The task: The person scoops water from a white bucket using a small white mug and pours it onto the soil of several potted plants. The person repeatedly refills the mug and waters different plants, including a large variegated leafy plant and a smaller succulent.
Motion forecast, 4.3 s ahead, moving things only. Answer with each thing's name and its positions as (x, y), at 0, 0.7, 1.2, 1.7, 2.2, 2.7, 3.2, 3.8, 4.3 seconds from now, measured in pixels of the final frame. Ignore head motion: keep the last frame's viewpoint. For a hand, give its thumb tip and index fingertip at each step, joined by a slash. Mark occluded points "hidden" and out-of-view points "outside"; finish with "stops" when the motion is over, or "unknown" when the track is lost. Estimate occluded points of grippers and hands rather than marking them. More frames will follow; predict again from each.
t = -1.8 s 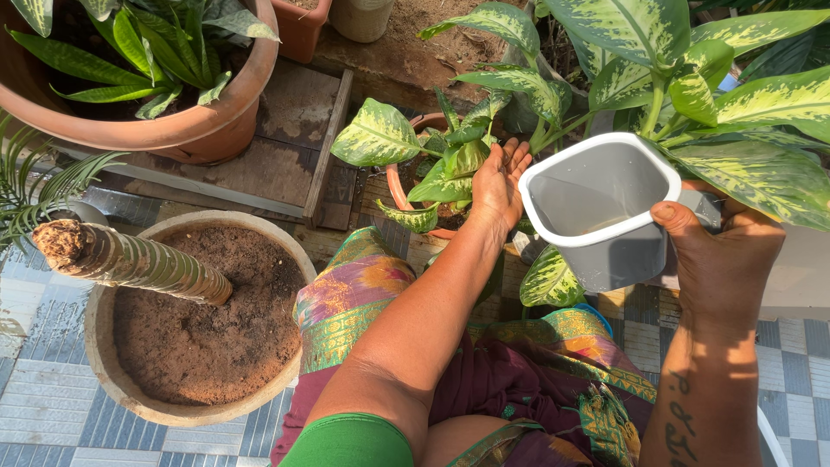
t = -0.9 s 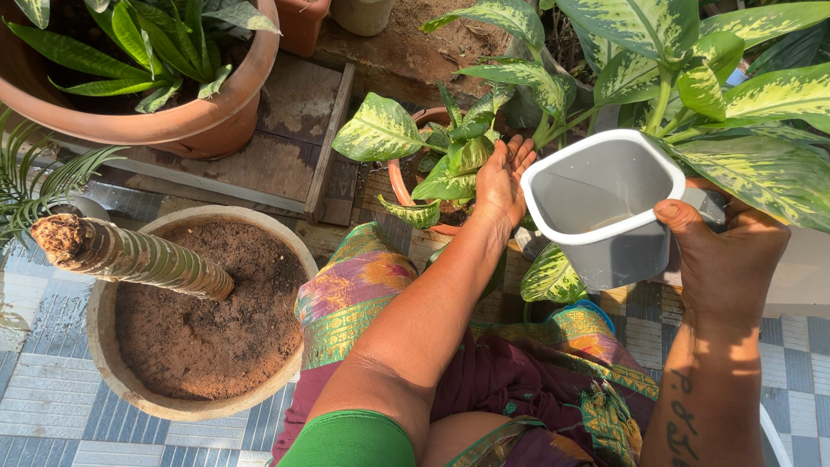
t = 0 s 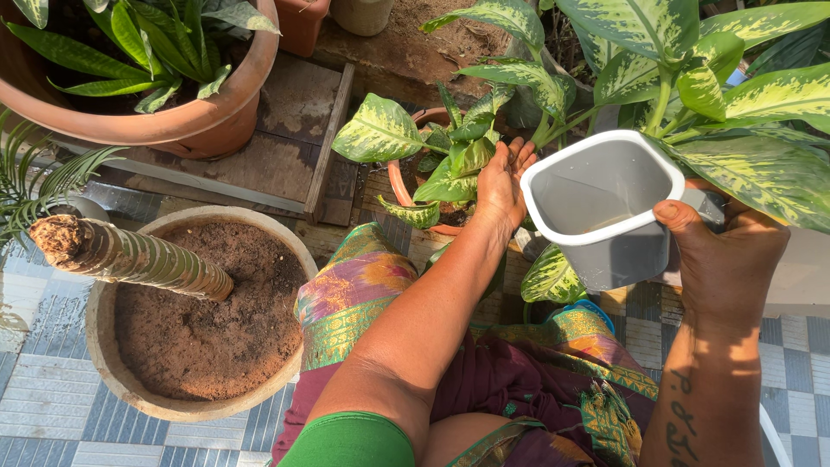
grey mug with white rim: (606, 206) (608, 207) (613, 210) (616, 211) (614, 211) (612, 211) (612, 212) (626, 208) (638, 205)
right hand: (653, 208)/(679, 189) (653, 206)/(691, 180) (657, 208)/(694, 182) (661, 211)/(698, 182) (654, 205)/(689, 185) (657, 214)/(697, 185) (651, 210)/(691, 186) (672, 203)/(698, 189) (689, 203)/(719, 186)

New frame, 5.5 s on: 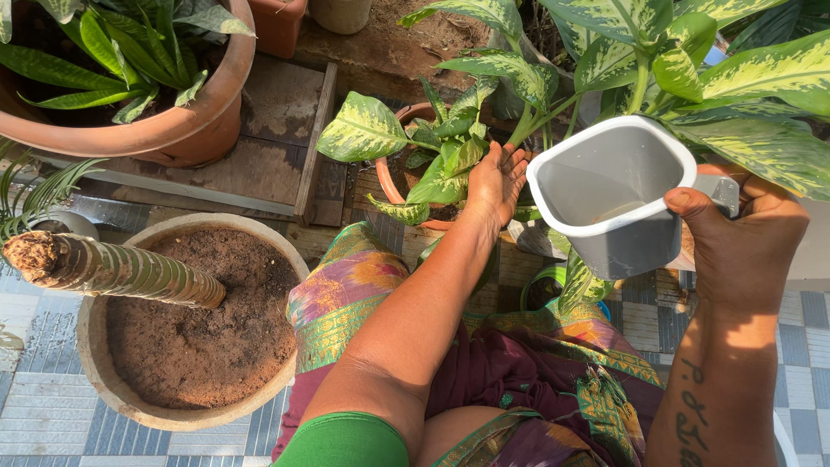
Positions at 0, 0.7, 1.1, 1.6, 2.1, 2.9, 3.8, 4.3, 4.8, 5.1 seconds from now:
grey mug with white rim: (615, 195) (612, 195) (610, 196) (607, 198) (608, 197) (605, 198) (595, 200) (594, 190) stops
right hand: (666, 191)/(693, 173) (662, 194)/(687, 174) (658, 196)/(685, 179) (657, 200)/(683, 177) (655, 200)/(680, 181) (650, 196)/(679, 177) (640, 198)/(678, 162) (641, 187)/(669, 169) (636, 182)/(662, 163) (634, 188)/(656, 174)

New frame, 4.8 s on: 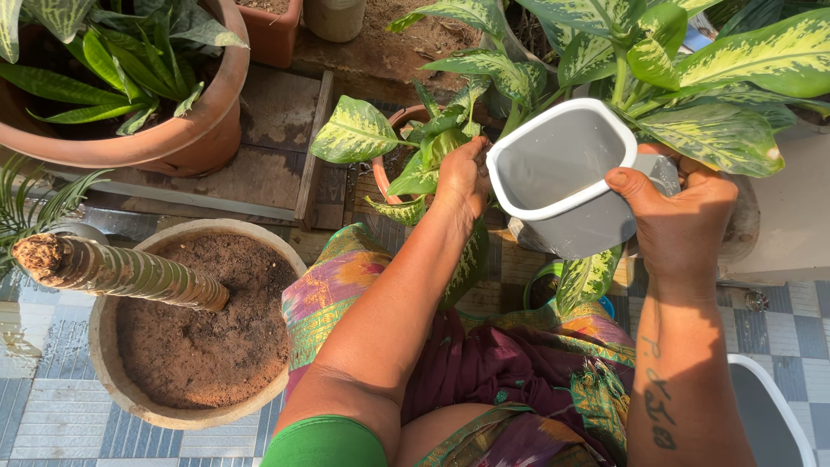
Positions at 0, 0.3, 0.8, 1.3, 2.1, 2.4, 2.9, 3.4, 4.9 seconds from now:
grey mug with white rim: (567, 176) (568, 181) (592, 187) (598, 196) (590, 199) (586, 199) (581, 201) (580, 205) (595, 205)
left hand: (477, 139)/(490, 141) (472, 139)/(490, 136) (489, 148)/(510, 145) (484, 154)/(504, 151) (479, 154)/(499, 154) (479, 154)/(498, 153) (478, 153)/(499, 152) (478, 154)/(499, 153) (486, 154)/(512, 158)
right hand: (611, 173)/(635, 154) (609, 179)/(631, 165) (631, 195)/(661, 169) (628, 207)/(659, 185) (612, 205)/(649, 181) (609, 208)/(647, 180) (607, 212)/(647, 182) (605, 215)/(647, 190) (623, 212)/(668, 186)

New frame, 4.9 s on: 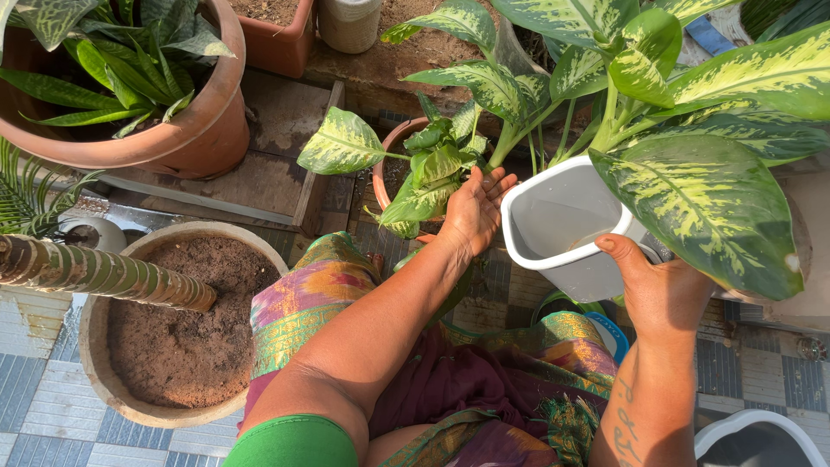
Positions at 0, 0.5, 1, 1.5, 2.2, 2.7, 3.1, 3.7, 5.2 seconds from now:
grey mug with white rim: (571, 227) (569, 226) (566, 226) (553, 228) (553, 228) (559, 227) (557, 228) (568, 232) (802, 306)
left hand: (472, 166)/(504, 171) (473, 166)/(505, 171) (471, 167)/(498, 168) (468, 167)/(488, 168) (475, 170)/(502, 175) (477, 173)/(503, 176) (481, 175)/(502, 176) (489, 185)/(511, 192) (669, 213)/(672, 213)
right hand: (599, 236)/(651, 211) (598, 237)/(649, 213) (597, 236)/(644, 213) (581, 239)/(635, 207) (584, 240)/(631, 216) (588, 239)/(637, 217) (587, 239)/(633, 218) (599, 244)/(647, 223) outside

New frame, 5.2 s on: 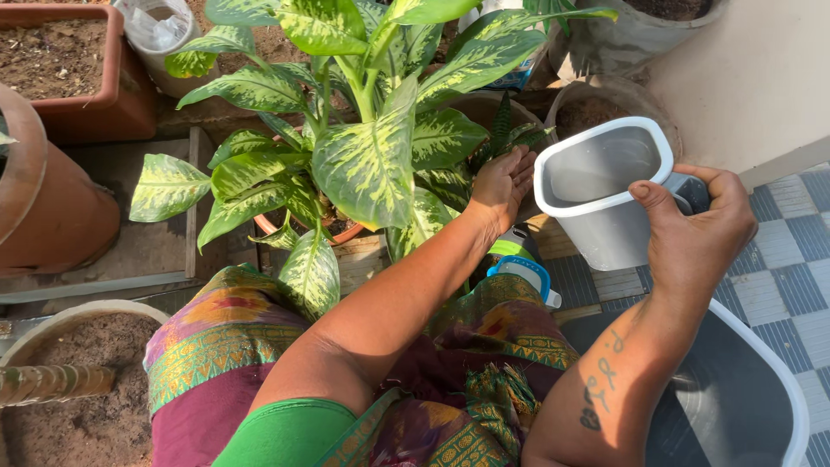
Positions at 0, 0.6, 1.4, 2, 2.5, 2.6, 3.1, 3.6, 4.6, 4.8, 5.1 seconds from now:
grey mug with white rim: (606, 189) (601, 192) (593, 180) (591, 176) (582, 174) (584, 174) (655, 213) (737, 308) (689, 391) (677, 395) (656, 394)
left hand: (515, 148)/(527, 146) (518, 150)/(534, 149) (523, 144)/(535, 145) (514, 146)/(524, 144) (520, 137)/(529, 135) (521, 137)/(532, 135) (559, 148)/(576, 156) (646, 218)/(654, 227) (672, 342)/(656, 328) (677, 358)/(658, 339) (660, 374)/(636, 347)
right hand: (626, 188)/(670, 183) (618, 193)/(662, 183) (609, 174)/(650, 164) (603, 169)/(644, 159) (602, 171)/(641, 158) (603, 173)/(645, 159) (685, 209)/(732, 203) (775, 307)/(816, 311) (723, 402)/(733, 401) (707, 412)/(712, 414) (688, 411)/(694, 404)

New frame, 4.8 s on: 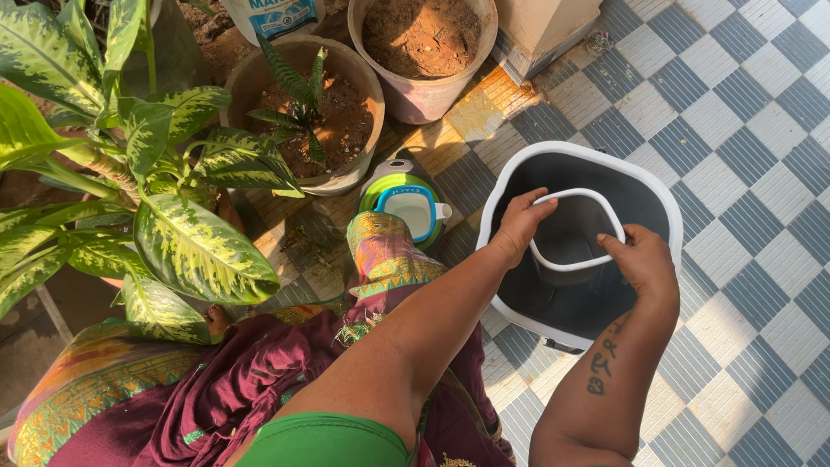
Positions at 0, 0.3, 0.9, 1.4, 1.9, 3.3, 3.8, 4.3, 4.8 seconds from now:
grey mug with white rim: (573, 235) (561, 241) (521, 232) (510, 238) (506, 237) (503, 251) (512, 240) (522, 242) (545, 241)
left hand: (556, 200)/(548, 190) (555, 222)/(538, 206) (528, 234)/(512, 212) (525, 246)/(505, 235) (513, 250)/(490, 247) (489, 258)/(487, 261) (506, 251)/(501, 223) (510, 258)/(525, 226) (507, 256)/(536, 231)
right hand: (599, 239)/(611, 239) (589, 245)/(597, 237) (542, 238)/(554, 228) (530, 245)/(541, 242) (518, 248)/(532, 244) (518, 262)/(529, 252) (529, 251)/(542, 241) (540, 254)/(552, 246) (567, 254)/(579, 246)

